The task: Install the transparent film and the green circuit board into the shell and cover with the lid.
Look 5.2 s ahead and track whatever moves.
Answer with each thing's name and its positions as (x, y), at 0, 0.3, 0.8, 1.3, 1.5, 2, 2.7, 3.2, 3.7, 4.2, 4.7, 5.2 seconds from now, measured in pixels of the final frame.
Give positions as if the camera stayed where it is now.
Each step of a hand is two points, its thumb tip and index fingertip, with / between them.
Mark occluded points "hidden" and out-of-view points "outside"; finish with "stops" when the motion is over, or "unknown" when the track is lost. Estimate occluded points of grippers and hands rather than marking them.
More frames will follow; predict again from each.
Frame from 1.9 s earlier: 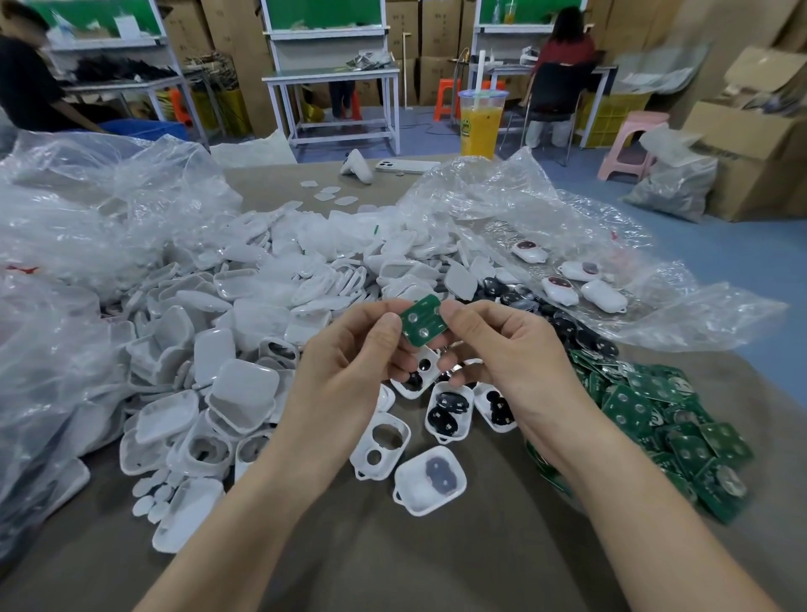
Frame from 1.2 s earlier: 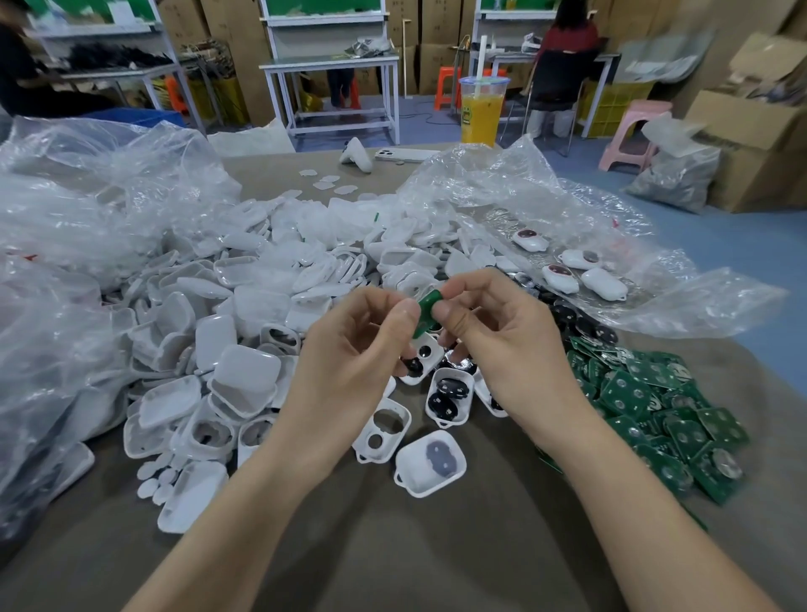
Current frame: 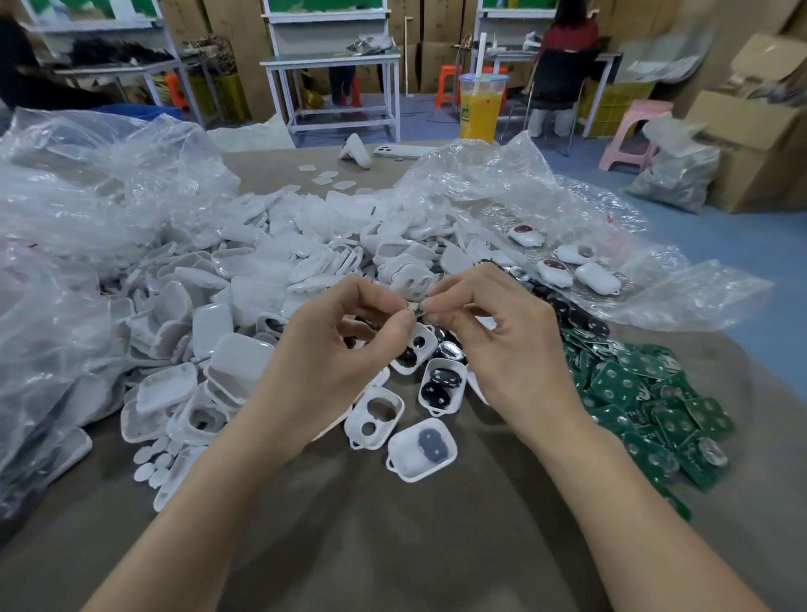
green circuit board: (415, 308) (402, 314) (414, 428) (428, 451) (429, 455) (433, 456) (429, 459) (431, 459) (435, 460) (437, 461) (424, 464) (424, 464)
white plastic shell with loop: (421, 450) (421, 450) (421, 450) (421, 450) (430, 456) (433, 458) (426, 461) (428, 462) (432, 464) (435, 464) (421, 463) (422, 462)
left hand: (407, 317)/(405, 319) (388, 334)/(382, 329) (405, 457)/(401, 445) (418, 475)/(416, 460) (418, 478)/(416, 466) (415, 478)/(427, 467) (419, 467)/(422, 449) (422, 467)/(419, 452) (420, 463)/(433, 454) (420, 464)/(430, 456) (365, 437)/(384, 418) (387, 479)/(387, 449)
right hand: (443, 309)/(421, 309) (430, 310)/(422, 283) (432, 478)/(415, 374) (432, 483)/(417, 379) (431, 490)/(415, 385) (433, 492)/(414, 389) (434, 491)/(416, 387) (436, 490)/(417, 388) (435, 491)/(416, 389) (434, 498)/(415, 393) (436, 494)/(411, 417) (436, 495)/(421, 465)

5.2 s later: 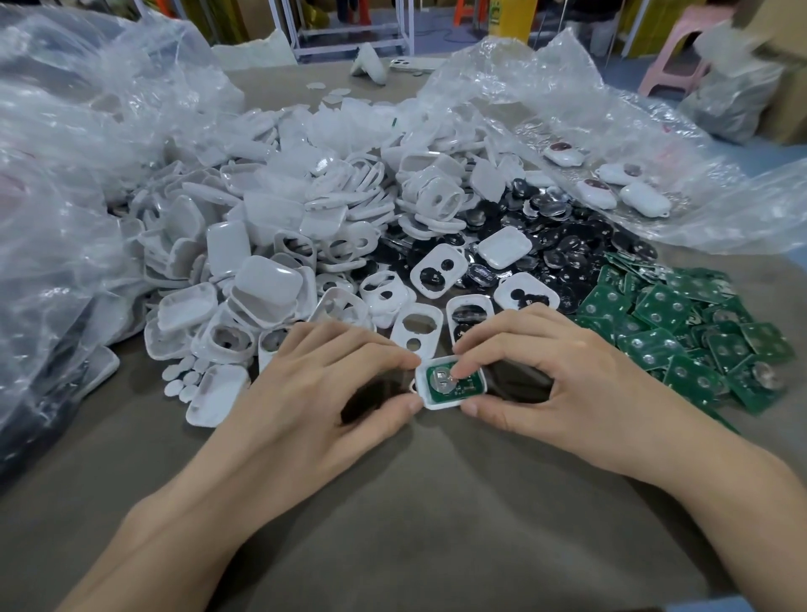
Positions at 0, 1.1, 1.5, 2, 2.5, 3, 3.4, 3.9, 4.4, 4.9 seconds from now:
green circuit board: (454, 382) (463, 378) (466, 377) (459, 373) (465, 372) (457, 384) (450, 365) (451, 356) (459, 353) (459, 370)
white plastic shell with loop: (450, 382) (463, 380) (466, 378) (459, 375) (464, 373) (456, 385) (447, 365) (450, 356) (453, 354) (455, 370)
left hand: (416, 395)/(414, 368) (442, 389)/(455, 380) (458, 401)/(467, 379) (451, 400)/(468, 379) (454, 395)/(467, 382) (456, 409)/(461, 372) (450, 389)/(445, 353) (456, 384)/(458, 327) (447, 384)/(443, 345) (452, 395)/(446, 361)
right hand: (467, 411)/(450, 384) (468, 415)/(442, 312) (472, 412)/(445, 310) (468, 414)/(444, 314) (469, 413)/(441, 304) (467, 411)/(443, 307) (466, 393)/(460, 273) (473, 357)/(452, 338) (473, 347)/(458, 336) (479, 356)/(464, 360)

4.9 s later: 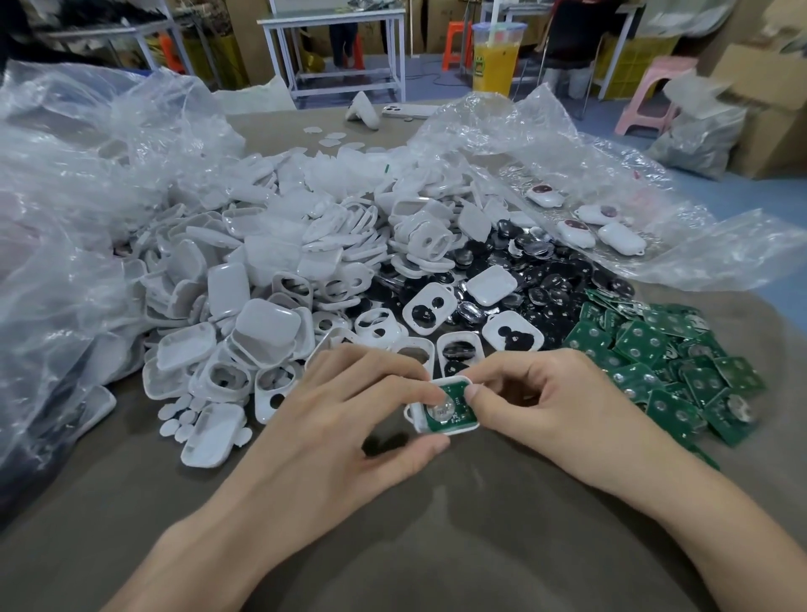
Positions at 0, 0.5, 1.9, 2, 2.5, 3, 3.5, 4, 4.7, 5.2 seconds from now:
white plastic lid: hidden hidden hidden hidden hidden (246, 245) (265, 229) (420, 294) (416, 309) (401, 292)
left hand: (442, 434)/(436, 399) (452, 452)/(444, 408) (382, 355)/(372, 331) (386, 344)/(376, 319) (298, 288)/(271, 243) (242, 268)/(226, 221) (260, 224)/(261, 218) (392, 282)/(398, 287) (420, 327)/(401, 306) (408, 319)/(392, 262)
right hand: (467, 394)/(453, 398) (483, 353)/(461, 361) (468, 340)/(461, 312) (448, 331)/(448, 314) (465, 275)/(456, 283) (470, 267)/(450, 271) (464, 261)/(444, 265) (420, 302)/(406, 293) (431, 315)/(432, 295) (430, 288)/(413, 261)

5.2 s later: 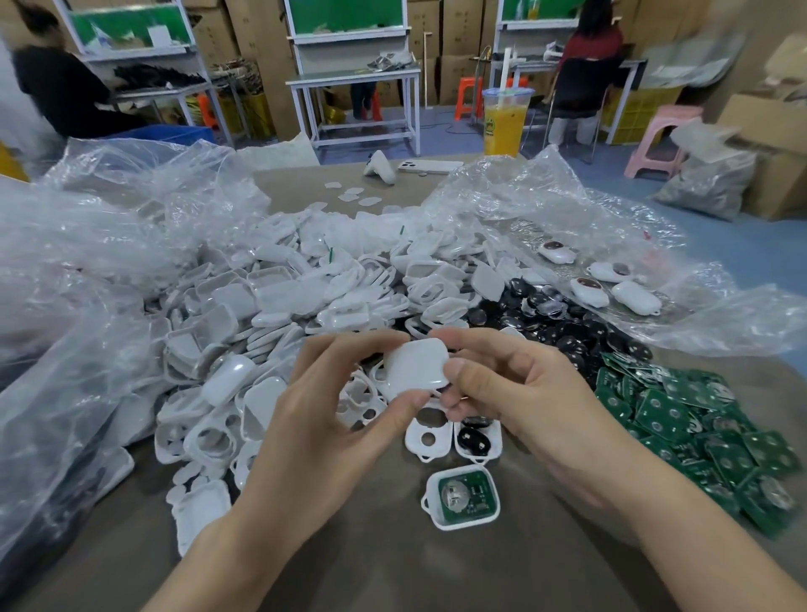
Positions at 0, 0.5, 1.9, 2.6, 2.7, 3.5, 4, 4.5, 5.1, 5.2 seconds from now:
white plastic lid: (416, 367) (414, 382) (437, 389) (432, 404) (433, 383) (425, 443) (463, 490) stops
left hand: (423, 395)/(408, 340) (436, 412)/(409, 343) (440, 413)/(429, 361) (435, 431)/(449, 357) (438, 425)/(446, 354) (433, 472)/(428, 444) (480, 522)/(462, 488) (482, 528)/(458, 494) (459, 520)/(458, 495) (457, 520)/(459, 494)
right hand: (445, 364)/(428, 335) (436, 387)/(405, 366) (456, 383)/(428, 392) (441, 392)/(426, 382) (447, 383)/(442, 370) (484, 448)/(474, 369) (482, 533)/(458, 412) (478, 529)/(453, 415) stops

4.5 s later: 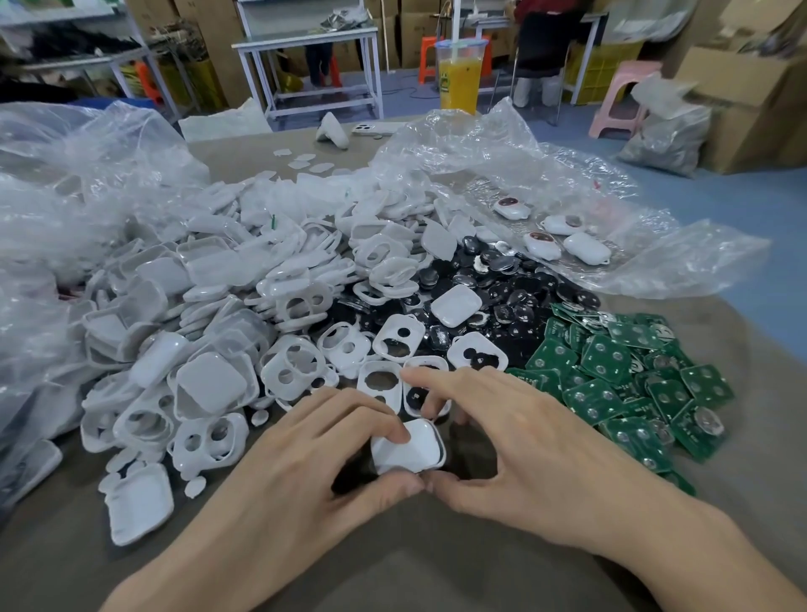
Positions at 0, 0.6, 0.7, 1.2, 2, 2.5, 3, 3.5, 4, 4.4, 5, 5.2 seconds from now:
white plastic lid: (407, 447) (407, 449) (407, 449) (409, 448) (410, 448) (382, 401) (412, 398) (419, 403) (449, 347) (451, 348) (304, 455) (302, 469)
left hand: (423, 480)/(404, 451) (403, 475)/(404, 451) (402, 475)/(405, 450) (408, 476)/(415, 459) (404, 469)/(420, 449) (374, 427)/(376, 385) (399, 435)/(409, 394) (382, 405)/(402, 381) (434, 311)/(436, 309) (444, 347)/(453, 334) (313, 457)/(304, 453) (326, 487)/(316, 466)
right hand: (423, 482)/(395, 373) (425, 479)/(395, 377) (424, 479)/(394, 377) (423, 480)/(393, 379) (422, 479)/(394, 388) (417, 484)/(400, 369) (437, 380)/(404, 360) (436, 375)/(394, 367) (464, 316)/(414, 348) (470, 313)/(424, 358) (408, 489)/(394, 385) (414, 491)/(396, 381)

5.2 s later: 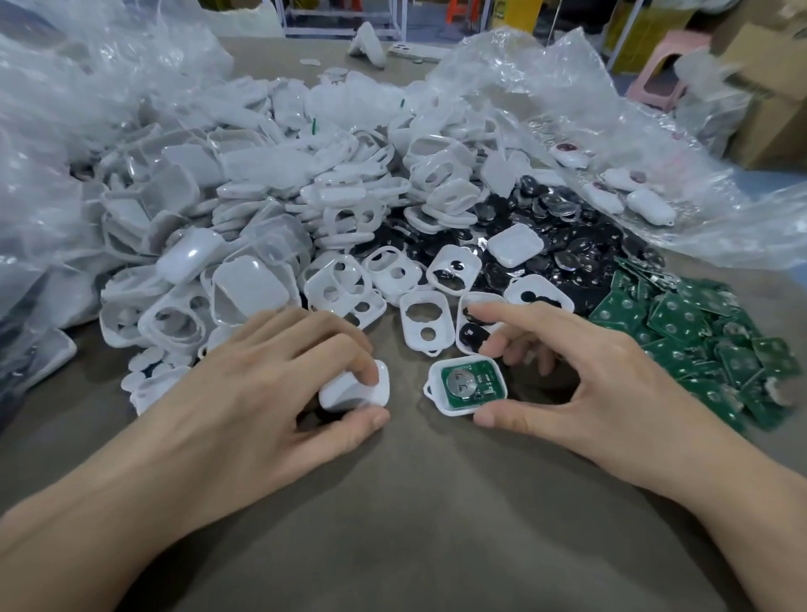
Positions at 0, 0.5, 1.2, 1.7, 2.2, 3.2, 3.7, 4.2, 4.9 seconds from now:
white plastic shell with loop: (468, 385) (468, 385) (467, 387) (465, 390) (465, 387) (462, 385) (454, 386) (461, 387) (461, 361)
white plastic lid: (354, 387) (359, 389) (466, 371) (464, 380) (468, 379) (468, 376) (461, 373) (467, 379) (465, 355)
left hand: (384, 408)/(366, 388) (368, 420)/(373, 371) (482, 411)/(477, 315) (468, 413)/(474, 368) (462, 407)/(467, 392) (473, 402)/(473, 395) (469, 390)/(476, 381) (466, 388)/(472, 377) (465, 370)/(466, 349)
right hand: (481, 422)/(466, 308) (478, 424)/(461, 317) (469, 436)/(458, 290) (468, 437)/(456, 296) (468, 434)/(458, 296) (474, 411)/(477, 387) (477, 396)/(483, 392) (479, 417)/(491, 396) (479, 372)/(484, 359)

